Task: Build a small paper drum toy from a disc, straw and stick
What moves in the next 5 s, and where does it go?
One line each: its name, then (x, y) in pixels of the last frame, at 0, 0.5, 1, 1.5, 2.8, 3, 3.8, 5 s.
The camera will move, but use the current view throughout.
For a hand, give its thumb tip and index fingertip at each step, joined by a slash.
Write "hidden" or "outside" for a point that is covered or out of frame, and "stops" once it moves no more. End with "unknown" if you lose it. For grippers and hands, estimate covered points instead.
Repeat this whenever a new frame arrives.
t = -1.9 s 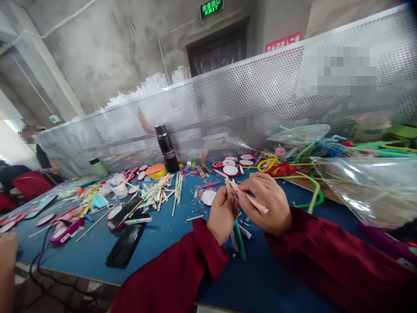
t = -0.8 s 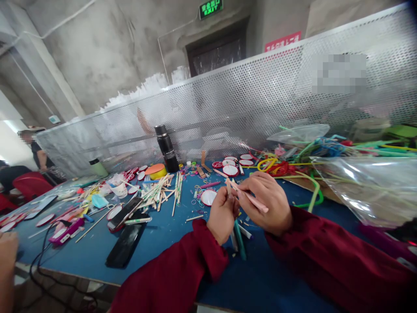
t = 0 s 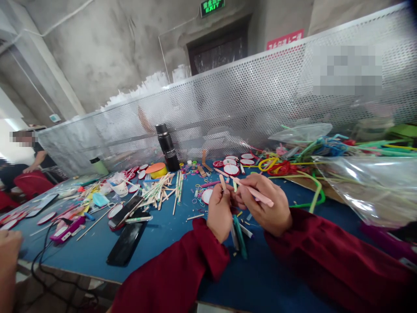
peach paper straw: (227, 197) (227, 198) (230, 199) (231, 198) (232, 202) (230, 203) (231, 210) (232, 203)
left hand: (232, 186)/(233, 191) (230, 184)/(233, 188) (235, 186)/(234, 194) (238, 187)/(238, 194) (236, 190)/(237, 200) (235, 189)/(235, 198) (235, 187)/(235, 197) (237, 188)/(238, 196)
right hand: (242, 187)/(240, 186) (240, 191)/(237, 189) (246, 189)/(242, 192) (242, 187)/(242, 193) (246, 184)/(248, 192) (243, 185)/(245, 192) (243, 186)/(244, 192) (241, 189)/(243, 195)

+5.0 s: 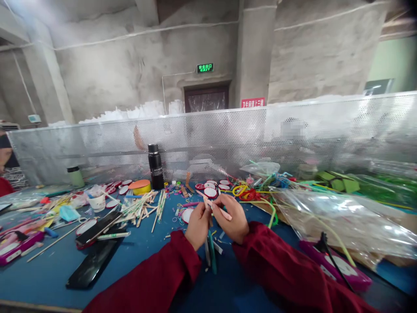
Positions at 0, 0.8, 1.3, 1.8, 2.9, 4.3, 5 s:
pink craft knife: (220, 210) (222, 207) (221, 209) (222, 205) (219, 207) (219, 216) (215, 223)
peach paper straw: (207, 217) (207, 221) (206, 221) (206, 222) (205, 233) (195, 255) (196, 254)
left hand: (212, 204)/(212, 212) (212, 206)/(212, 215) (212, 206)/(212, 216) (212, 209)/(211, 216) (208, 213)/(207, 219) (201, 249)/(202, 262) (200, 248)/(203, 259)
right hand: (214, 204)/(215, 210) (215, 203)/(217, 208) (214, 203)/(216, 209) (216, 203)/(218, 207) (213, 204)/(215, 209) (210, 212)/(213, 220) (208, 222)/(212, 228)

